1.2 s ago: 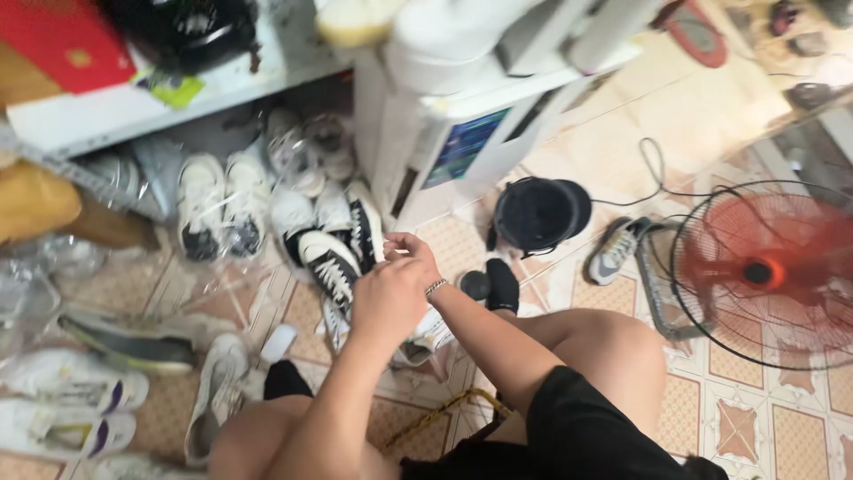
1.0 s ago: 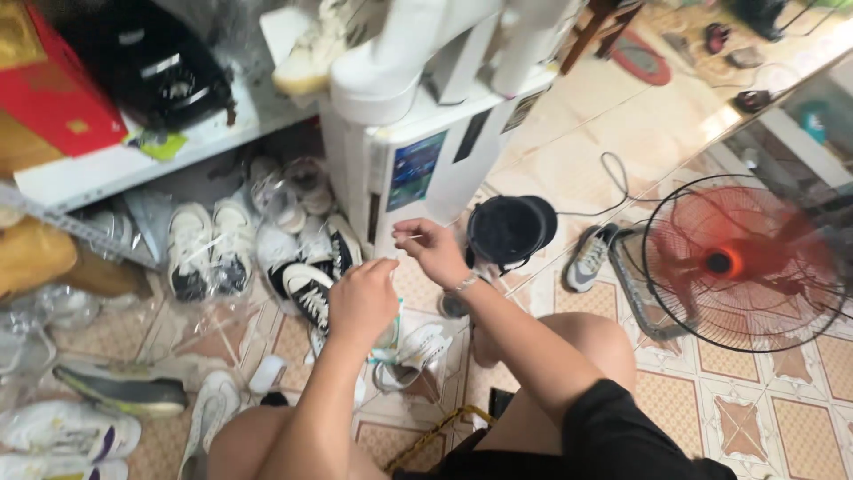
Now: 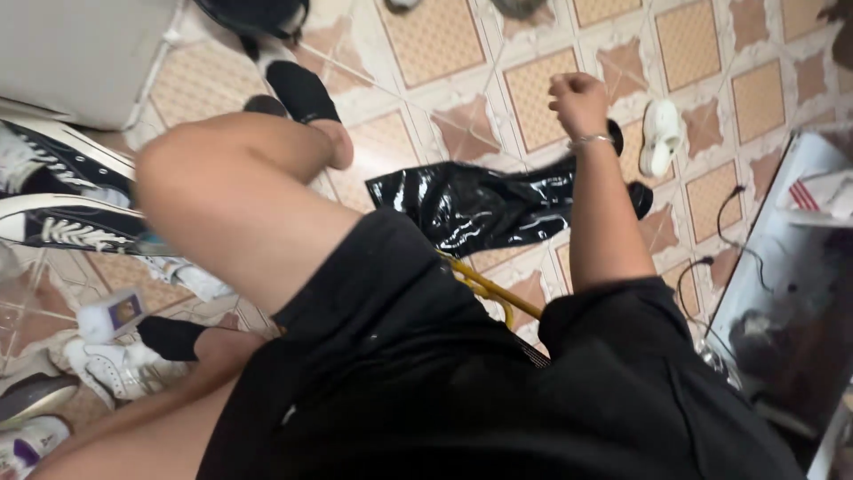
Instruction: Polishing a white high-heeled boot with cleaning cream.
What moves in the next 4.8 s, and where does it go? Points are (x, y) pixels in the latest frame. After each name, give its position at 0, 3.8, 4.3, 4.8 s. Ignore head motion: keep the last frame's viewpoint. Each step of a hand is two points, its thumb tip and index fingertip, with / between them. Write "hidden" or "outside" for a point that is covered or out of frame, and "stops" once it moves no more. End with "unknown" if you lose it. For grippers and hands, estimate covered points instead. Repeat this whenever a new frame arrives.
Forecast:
left hand: (45, 386)/(53, 368) outside outside/(2, 312) unknown

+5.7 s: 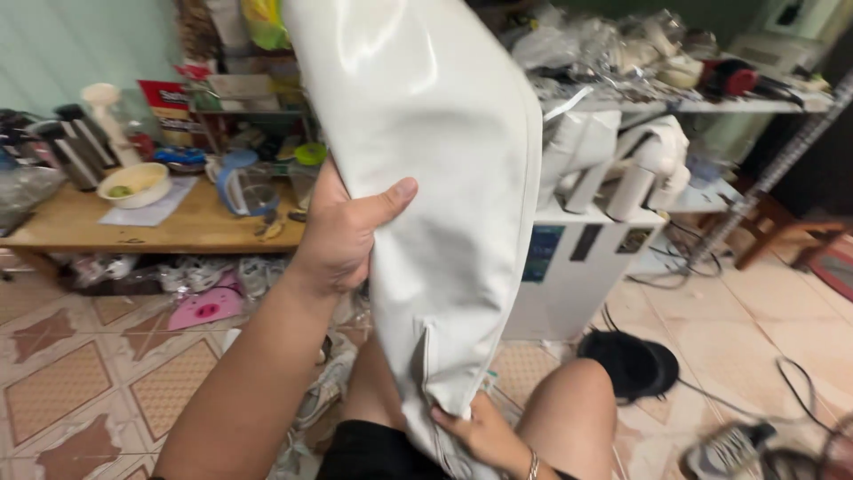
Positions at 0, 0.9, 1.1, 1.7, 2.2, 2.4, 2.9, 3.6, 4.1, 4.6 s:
white high-heeled tall boot: (440, 233) (456, 391) (452, 389) (459, 389) (495, 388) (482, 388) (453, 389) (440, 389) (442, 386) (422, 386)
left hand: (414, 182)/(412, 133) (294, 321)/(336, 348) (312, 319)/(335, 314) (435, 415)/(429, 360) (381, 384)/(354, 346) (360, 374)/(349, 347) (342, 374)/(340, 351) (340, 376)/(339, 351) (343, 373)/(339, 351) (325, 358)/(318, 345)
right hand: (434, 421)/(432, 397) (592, 396)/(582, 375) (593, 406)/(582, 384) (571, 419)/(565, 374) (420, 423)/(458, 364) (372, 435)/(396, 363) (382, 457)/(354, 417) (384, 455)/(358, 425) (493, 435)/(482, 392) (510, 425)/(508, 384)

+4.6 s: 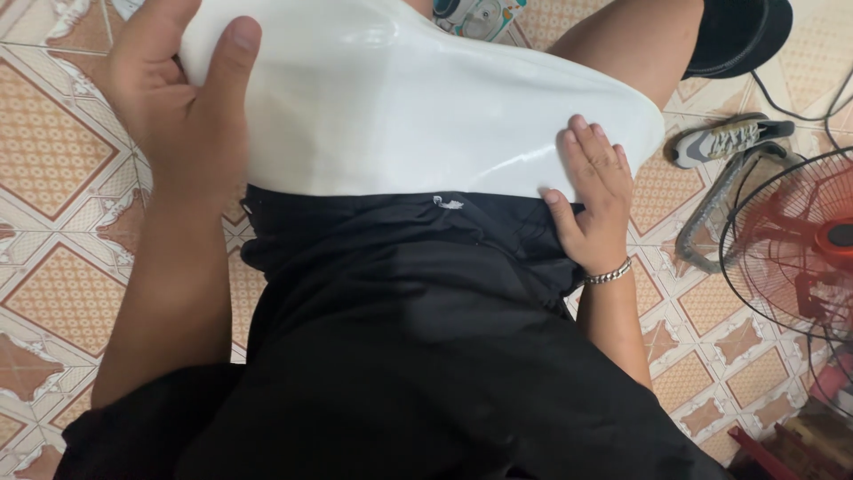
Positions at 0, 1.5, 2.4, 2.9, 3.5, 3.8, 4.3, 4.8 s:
white high-heeled tall boot: (446, 120) (450, 116) (482, 117) (460, 124) (398, 228) (432, 251) (462, 246) (428, 262)
left hand: (255, 27)/outside outside outside (305, 32)/outside (70, 103)/(48, 95) (399, 238)/(399, 169) (325, 189)/(306, 110) (211, 154)/(201, 124)
right hand: (543, 188)/(565, 134) (526, 166)/(533, 135) (623, 195)/(640, 150) (619, 196)/(598, 180) (632, 312)/(646, 247) (628, 310)/(639, 262) (764, 295)/(747, 293) (676, 189)/(672, 157)

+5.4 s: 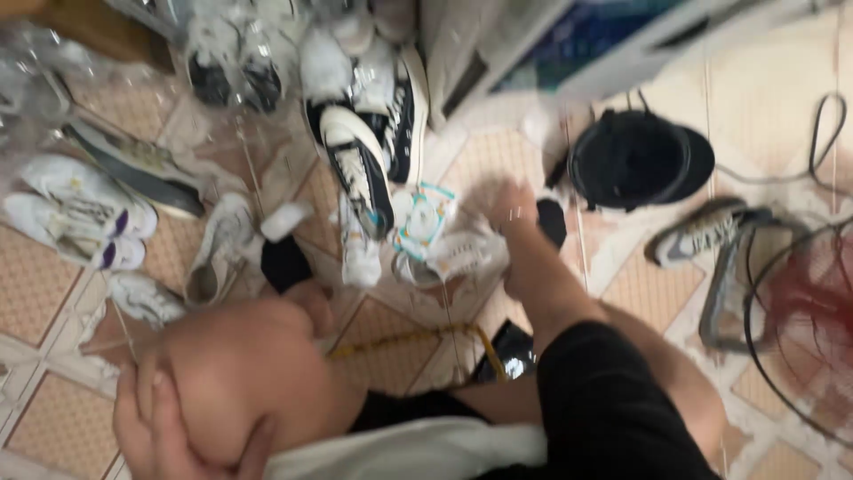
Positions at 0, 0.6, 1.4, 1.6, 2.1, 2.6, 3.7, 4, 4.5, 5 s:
white high-heeled tall boot: (413, 451) (413, 451) outside outside outside outside outside outside outside outside
white cleaning cream jar: (501, 233) (485, 211) outside outside outside (285, 436) (236, 349) (231, 341) stops
round black jar lid: (502, 224) (485, 200) (485, 474) outside outside (360, 349) (270, 341) (272, 313) stops
left hand: (277, 410)/(170, 370) (280, 408)/(187, 363) outside outside outside outside (301, 384)/(133, 371) (304, 411)/(99, 419) (423, 475)/(414, 447) (498, 451)/(497, 409)
right hand: (478, 208)/(506, 181) (470, 222)/(496, 186) outside outside outside outside/(315, 372) (276, 458)/(200, 457) outside/(259, 431) (676, 473)/(696, 449) (688, 444)/(708, 431)

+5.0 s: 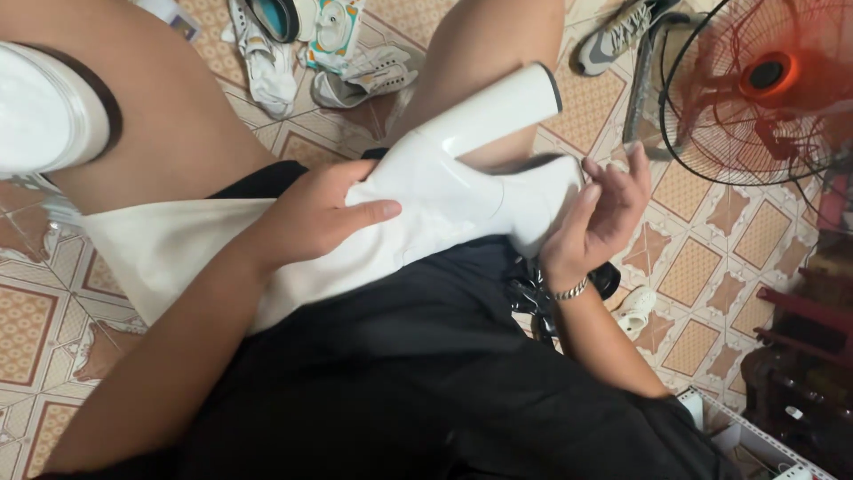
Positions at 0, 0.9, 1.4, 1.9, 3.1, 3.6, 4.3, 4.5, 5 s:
white high-heeled tall boot: (373, 233) (369, 249) (383, 250) (378, 263) (357, 275) (372, 275) (388, 266) (380, 263) (376, 266)
left hand: (398, 209)/(400, 184) (400, 185)/(424, 171) (371, 161)/(419, 176) (331, 154)/(427, 157) (294, 147)/(422, 154) (311, 149)/(416, 154) (304, 148)/(411, 152) (303, 147)/(419, 150) (304, 144)/(423, 154)
right hand: (595, 184)/(612, 161) (498, 221)/(512, 175) (450, 238)/(444, 170) (437, 263)/(424, 193) (459, 272)/(431, 222) (420, 279)/(397, 196) (419, 281)/(394, 212) (451, 275)/(429, 227) (447, 293)/(414, 260)

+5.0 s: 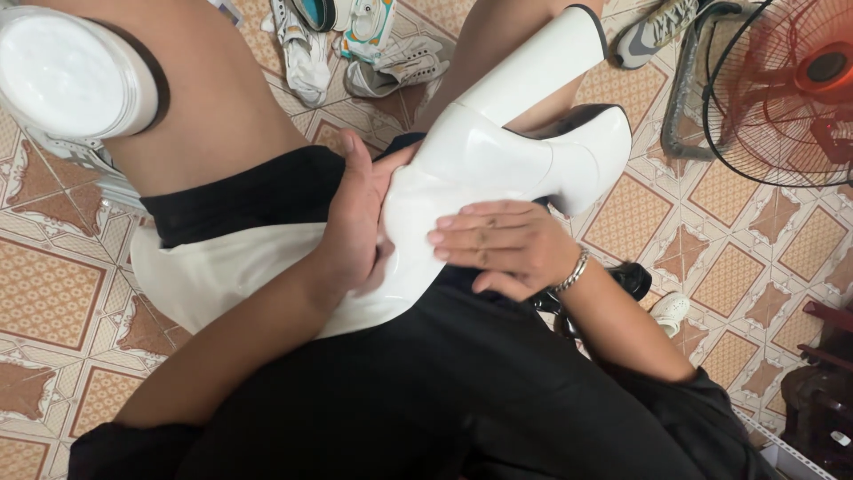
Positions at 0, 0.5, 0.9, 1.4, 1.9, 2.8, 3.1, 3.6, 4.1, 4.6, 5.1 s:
white high-heeled tall boot: (407, 253) (404, 254) (403, 250) (404, 246) (407, 252) (413, 248) (412, 248) (410, 251) (404, 259) (379, 238) (384, 209)
left hand: (343, 130)/(458, 146) (417, 162)/(443, 154) (419, 166)/(442, 157) (416, 168)/(436, 158) (425, 172)/(445, 156) (417, 183)/(437, 165) (417, 183)/(436, 161) (419, 189)/(438, 162) (428, 206)/(446, 165) (376, 222)/(367, 181) (373, 181)/(350, 156)
right hand: (472, 288)/(441, 252) (480, 278)/(458, 248) (465, 257)/(453, 213) (495, 199)/(525, 143) (510, 191)/(552, 129) (578, 175)/(583, 140) (540, 177)/(543, 129) (500, 185)/(483, 129) (469, 227)/(447, 180) (479, 216)/(477, 187) (560, 155)/(587, 98)

